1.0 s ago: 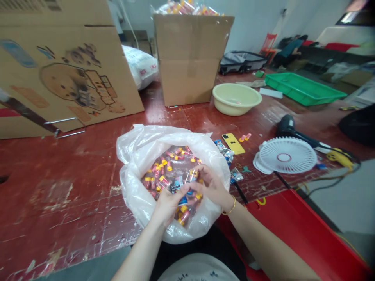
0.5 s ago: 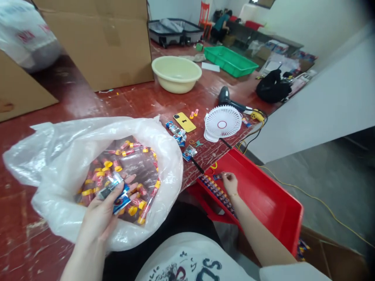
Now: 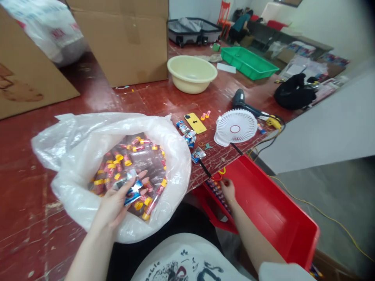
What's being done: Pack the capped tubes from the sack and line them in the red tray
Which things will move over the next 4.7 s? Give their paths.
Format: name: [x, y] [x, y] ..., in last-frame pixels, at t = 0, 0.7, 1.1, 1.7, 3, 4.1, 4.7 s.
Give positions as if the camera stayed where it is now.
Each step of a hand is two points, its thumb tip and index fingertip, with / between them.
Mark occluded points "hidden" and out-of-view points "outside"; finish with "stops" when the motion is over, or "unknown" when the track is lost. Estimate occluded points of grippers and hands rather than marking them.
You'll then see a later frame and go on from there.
stack of blue printed sleeves: [130, 187] [114, 196] [126, 197] [127, 197] [128, 193] [123, 193] [127, 197]
pink tube with yellow cap: hidden [142, 175] [128, 166] [142, 179] hidden hidden hidden
pink tube with yellow cap: hidden hidden hidden hidden hidden [139, 163] [136, 172]
left hand: [140, 179]/[141, 173] [128, 189]/[130, 186] [139, 191]/[137, 190] [137, 182]/[144, 180] [139, 184]/[139, 179] [138, 192]/[135, 189] [140, 188]/[145, 186]
right hand: [225, 183]/[226, 185] [143, 183]/[140, 170] [128, 173]/[130, 162] [134, 200]/[139, 174] unknown

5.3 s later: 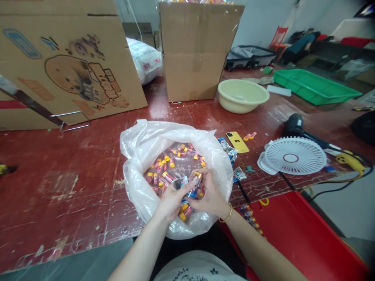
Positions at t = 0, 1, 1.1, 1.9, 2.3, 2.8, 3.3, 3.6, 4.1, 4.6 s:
stack of blue printed sleeves: [183, 190] [180, 183] [182, 186] [167, 186] [179, 187] [176, 191] [179, 189] [181, 188] [184, 185] [185, 190]
pink tube with yellow cap: [195, 183] [262, 224] [254, 216] hidden hidden hidden hidden hidden hidden hidden
pink tube with yellow cap: hidden hidden hidden hidden [198, 162] [185, 169] [192, 178] [196, 182] [197, 183] [199, 183]
left hand: [195, 182]/[196, 179] [189, 181]/[187, 173] [190, 181]/[189, 174] [176, 178]/[176, 181] [191, 186]/[185, 184] [191, 187]/[182, 183] unknown
right hand: [189, 196]/[195, 174] [265, 215]/[268, 223] [256, 210]/[257, 215] [181, 201]/[176, 196] [199, 165]/[203, 158] [183, 171]/[190, 166] unknown

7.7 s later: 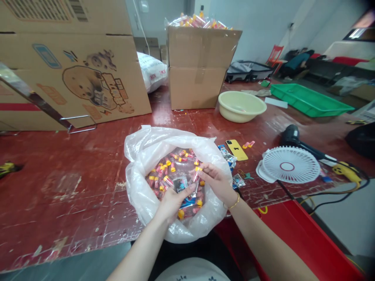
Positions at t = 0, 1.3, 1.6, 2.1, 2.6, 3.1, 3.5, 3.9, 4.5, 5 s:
stack of blue printed sleeves: [183, 190] [181, 188] [185, 188] [175, 184] [175, 191] [184, 191] [184, 192] [186, 193] [185, 194] [187, 197]
pink tube with yellow cap: [196, 176] [284, 211] [265, 240] hidden hidden hidden hidden hidden hidden hidden
pink tube with yellow cap: hidden hidden hidden hidden [194, 184] [196, 171] [200, 171] [202, 172] [205, 171] [198, 177]
left hand: [195, 186]/[195, 184] [189, 182]/[191, 177] [192, 187]/[193, 180] [185, 183]/[181, 181] [186, 190]/[183, 186] [195, 196]/[188, 193] [196, 197]/[190, 191] [196, 197]/[191, 192] [196, 198]/[190, 194] [197, 190]/[195, 189]
right hand: [196, 177]/[199, 174] [292, 212]/[295, 213] [272, 232]/[271, 240] [238, 207]/[239, 202] [196, 192]/[193, 185] [195, 176]/[197, 168] [200, 174]/[203, 167] [200, 175]/[203, 168] [203, 173]/[209, 167] [198, 177]/[201, 174]

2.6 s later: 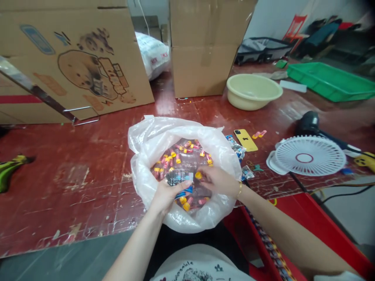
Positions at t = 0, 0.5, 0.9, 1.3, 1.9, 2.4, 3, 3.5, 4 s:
stack of blue printed sleeves: [180, 183] [190, 183] [191, 184] [192, 185] [192, 187] [194, 190] [195, 188] [190, 185] [190, 182]
pink tube with yellow cap: [200, 176] [203, 163] [208, 163] [210, 164] [214, 164] [205, 169] [209, 181] [261, 185] [268, 230]
left hand: [193, 182]/[189, 178] [202, 189]/[194, 185] [203, 190]/[196, 184] [203, 190]/[198, 185] [204, 190]/[196, 187] [204, 183]/[202, 181] [210, 182]/[207, 176] [198, 175]/[199, 171] [198, 176]/[199, 169]
right hand: [202, 184]/[199, 177] [202, 169]/[205, 160] [208, 167]/[211, 159] [207, 168]/[212, 160] [212, 166]/[218, 159] [205, 170]/[209, 166] [197, 194]/[209, 171] [246, 194]/[269, 185] [270, 225]/[273, 229]

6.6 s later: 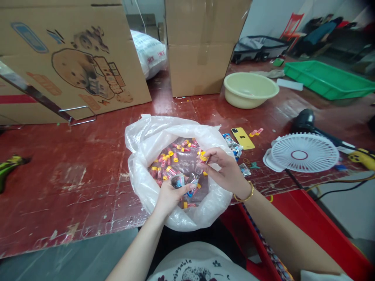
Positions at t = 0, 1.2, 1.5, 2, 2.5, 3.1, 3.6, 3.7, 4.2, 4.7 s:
stack of blue printed sleeves: [182, 184] [190, 183] [189, 185] [195, 188] [189, 180] [181, 178] [186, 184] [190, 187] stops
pink tube with yellow cap: [202, 162] [200, 181] [202, 180] [222, 173] [275, 239] hidden hidden hidden hidden hidden
pink tube with yellow cap: hidden hidden hidden hidden hidden hidden [213, 163] [211, 162] [205, 168] [205, 169]
left hand: [195, 187]/[189, 182] [201, 174]/[204, 177] [203, 181]/[203, 178] [200, 174]/[204, 177] [198, 174]/[197, 168] [191, 175]/[188, 174] [200, 187]/[192, 186] [203, 189]/[195, 187] [200, 184]/[197, 187] [201, 185]/[198, 182]
right hand: [202, 165]/[204, 159] [193, 201]/[199, 173] [194, 196]/[201, 172] [237, 174]/[238, 173] [282, 229]/[280, 234] [204, 190]/[198, 187] [214, 165]/[214, 157] [211, 164]/[214, 158] [203, 168]/[206, 164] [203, 168]/[207, 165]

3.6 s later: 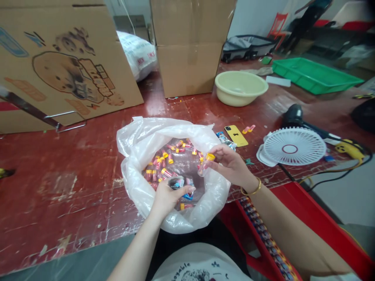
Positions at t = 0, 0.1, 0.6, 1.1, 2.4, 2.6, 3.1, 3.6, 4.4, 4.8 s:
stack of blue printed sleeves: [181, 187] [185, 189] [184, 189] [186, 188] [185, 182] [188, 183] [179, 177] [178, 179] [166, 178] [180, 191]
pink tube with yellow cap: [206, 163] [204, 162] [198, 169] [198, 169] [198, 177] [201, 176] [291, 236] hidden hidden hidden
left hand: [195, 188]/[187, 188] [198, 191]/[190, 189] [195, 185]/[192, 189] [196, 186]/[193, 183] [198, 178]/[197, 177] [199, 177]/[199, 177] [193, 176]/[184, 169] [189, 174]/[182, 172] [178, 176]/[175, 176] [191, 197]/[183, 197]
right hand: [207, 165]/[208, 157] [205, 164]/[206, 158] [196, 169]/[200, 165] [197, 168]/[200, 165] [190, 195]/[199, 171] [201, 179]/[205, 174] [298, 224]/[301, 234] [294, 219]/[296, 216] [176, 196]/[175, 189] [202, 163]/[204, 159]

